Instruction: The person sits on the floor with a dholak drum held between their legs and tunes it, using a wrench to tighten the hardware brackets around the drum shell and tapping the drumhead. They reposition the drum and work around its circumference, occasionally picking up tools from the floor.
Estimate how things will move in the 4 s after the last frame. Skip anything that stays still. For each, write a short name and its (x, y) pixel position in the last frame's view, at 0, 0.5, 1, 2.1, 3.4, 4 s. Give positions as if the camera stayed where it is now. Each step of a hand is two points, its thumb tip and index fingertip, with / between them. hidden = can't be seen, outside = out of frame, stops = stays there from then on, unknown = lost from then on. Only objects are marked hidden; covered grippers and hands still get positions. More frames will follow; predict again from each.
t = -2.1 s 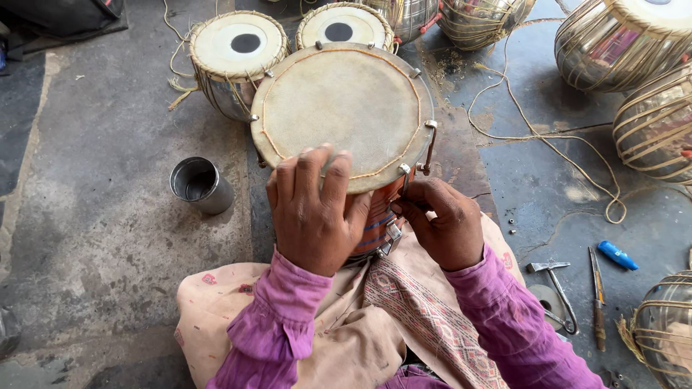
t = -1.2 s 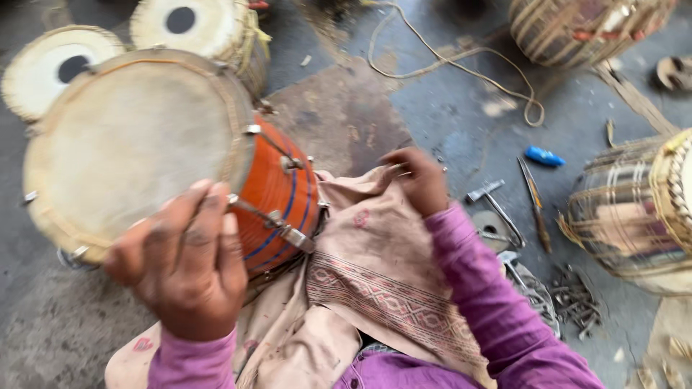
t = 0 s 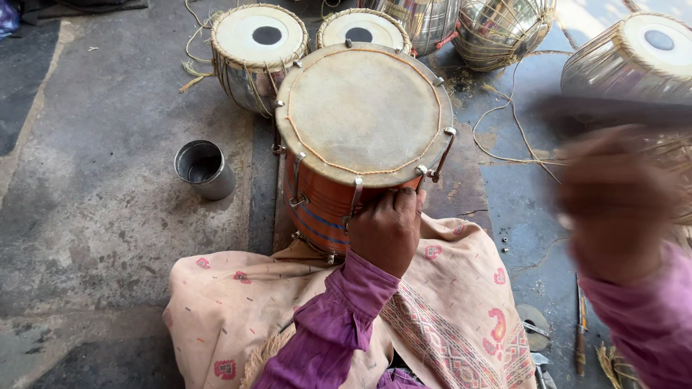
small metal hammer: (611, 135) (511, 171) (560, 299) (556, 306) stops
left hand: (424, 196)/(410, 204) (416, 199)/(406, 192) (396, 206)/(386, 204) (411, 203)/(397, 208) (417, 200)/(400, 207) (416, 200)/(398, 209)
right hand: (561, 175)/(546, 168) (524, 200)/(513, 176) (550, 280)/(556, 273) (391, 232)/(402, 216) (411, 224)/(419, 206) (435, 198)/(445, 187)

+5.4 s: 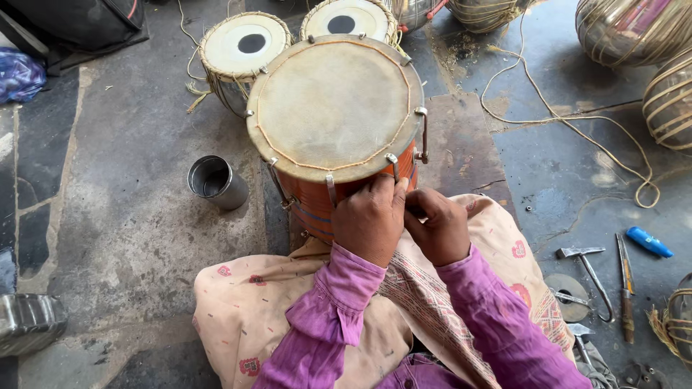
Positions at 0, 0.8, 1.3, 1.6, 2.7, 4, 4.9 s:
orange dholak drum: (337, 130) (329, 129) (342, 137) (344, 138) (338, 142) (315, 131) (335, 116)
small steel wrench: (570, 298) (570, 298) (570, 298) (564, 298) (571, 278) (575, 284) (575, 284)
larger open-ended steel wrench: hidden hidden hidden hidden hidden (384, 273) (428, 212)
left hand: (406, 180)/(390, 193) (397, 184)/(380, 200) (378, 184)/(367, 195) (371, 187)/(362, 198) (318, 227)/(310, 229) (354, 182)/(354, 152) (367, 172)/(375, 151)
right hand: (402, 211)/(407, 203) (393, 209)/(398, 196) (437, 214)/(431, 200) (568, 281)/(571, 276) (557, 272)/(564, 261) (380, 280)/(377, 263) (435, 237)/(425, 233)

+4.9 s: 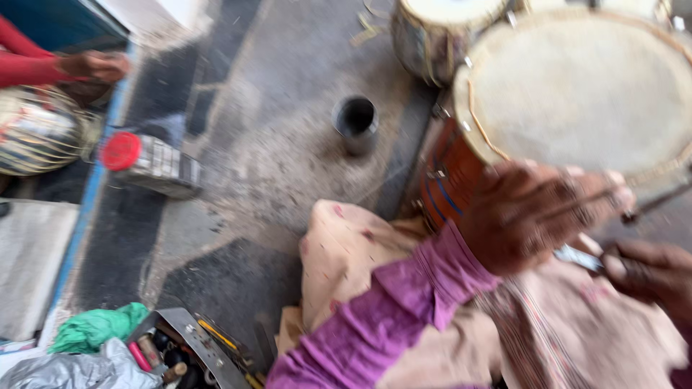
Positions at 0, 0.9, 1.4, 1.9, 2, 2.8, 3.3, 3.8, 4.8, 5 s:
orange dholak drum: (562, 124) (543, 133) (543, 133) (543, 133) (543, 133) (543, 133) (535, 131) stops
larger open-ended steel wrench: (589, 263) (545, 330) (542, 330) (533, 321) (531, 319) (508, 297) (547, 284) (493, 291) (568, 287) (520, 314)
steel tumbler: (357, 124) (363, 126) (334, 111) (232, 119) (230, 113) (209, 96) stops
left hand: (591, 211)/(623, 193) (355, 120)/(346, 119) (313, 115)/(309, 119) (237, 125)/(214, 131) (213, 118)/(213, 134) (342, 236)/(339, 227) (601, 231)/(600, 210) (593, 230)/(597, 213) (585, 223)/(597, 210) (583, 224)/(595, 209)
right hand: (584, 293)/(571, 281) (544, 344)/(536, 336) (540, 349)/(542, 345) (536, 336)/(541, 334) (533, 333)/(539, 330) (494, 310)/(495, 286) (536, 283)/(526, 273) (491, 298)/(482, 280) (577, 295)/(568, 312) (523, 323)/(513, 303)

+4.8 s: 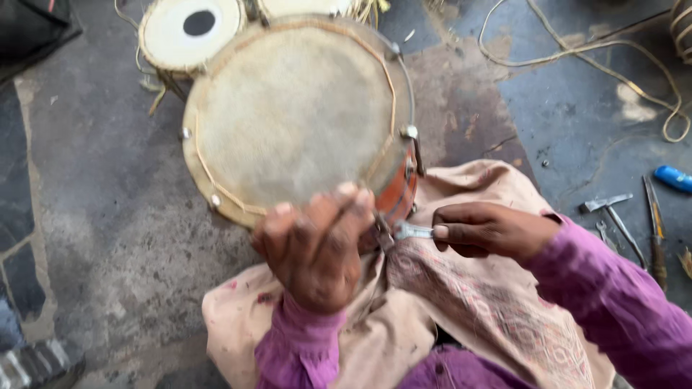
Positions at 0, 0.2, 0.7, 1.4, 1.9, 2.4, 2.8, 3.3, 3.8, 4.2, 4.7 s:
orange dholak drum: (301, 135) (302, 136) (312, 136) (307, 135) (289, 145) (306, 156) (307, 152) (304, 151) stops
larger open-ended steel wrench: (430, 232) (407, 288) (426, 231) (413, 243) (399, 304) (388, 324) (362, 265) (423, 262) (386, 272) (406, 311) (412, 253)
left hand: (373, 208)/(370, 195) (372, 210)/(368, 195) (366, 211)/(374, 196) (395, 208)/(374, 196) (333, 204)/(314, 188) (307, 261)/(304, 231) (369, 238)/(352, 220) stops
right hand: (439, 235)/(444, 252) (413, 296)/(399, 281) (430, 236)/(423, 246) (411, 250)/(402, 260) (404, 319)/(405, 326) (384, 328)/(373, 320) (352, 283)/(339, 274) (433, 282)/(411, 264) (385, 278)/(366, 263) (408, 318)/(392, 298) (416, 264)/(406, 268)

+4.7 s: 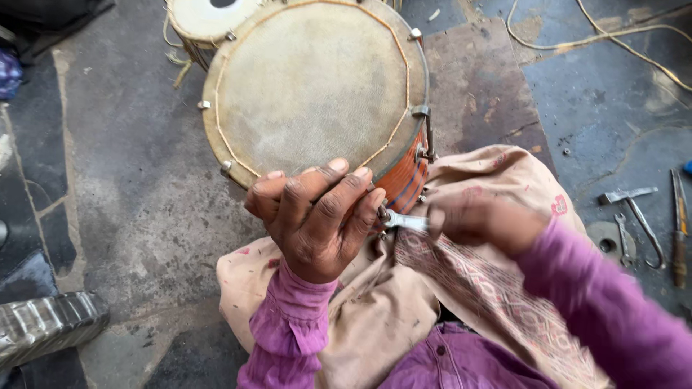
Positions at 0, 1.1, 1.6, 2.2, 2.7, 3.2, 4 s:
larger open-ended steel wrench: (419, 224) (416, 268) (415, 225) (372, 231) (403, 278) (417, 225) (427, 226)
right hand: (423, 234)/(413, 239) (414, 280)/(406, 270) (413, 232)/(413, 245) (366, 246)/(349, 245) (399, 280)/(390, 281) (419, 229)/(413, 242) (441, 239)/(445, 252)

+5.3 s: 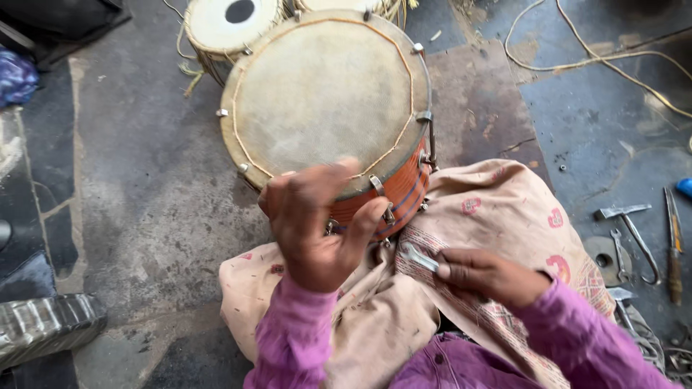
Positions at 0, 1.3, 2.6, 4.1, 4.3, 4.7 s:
orange dholak drum: (329, 124) (336, 120) (356, 96) (357, 105) (357, 102) (356, 97)
larger open-ended steel wrench: (430, 264) (442, 93) (412, 230) (381, 256) (388, 219) (425, 212)
left hand: (382, 201)/(347, 173) (252, 115)/(247, 48) (405, 171)/(373, 126) (402, 170)/(372, 125) stops
right hand: (442, 268)/(445, 284) (422, 114)/(422, 128) (409, 235)/(398, 229) (378, 264)/(363, 261) (369, 234)/(351, 232) (433, 213)/(428, 220)

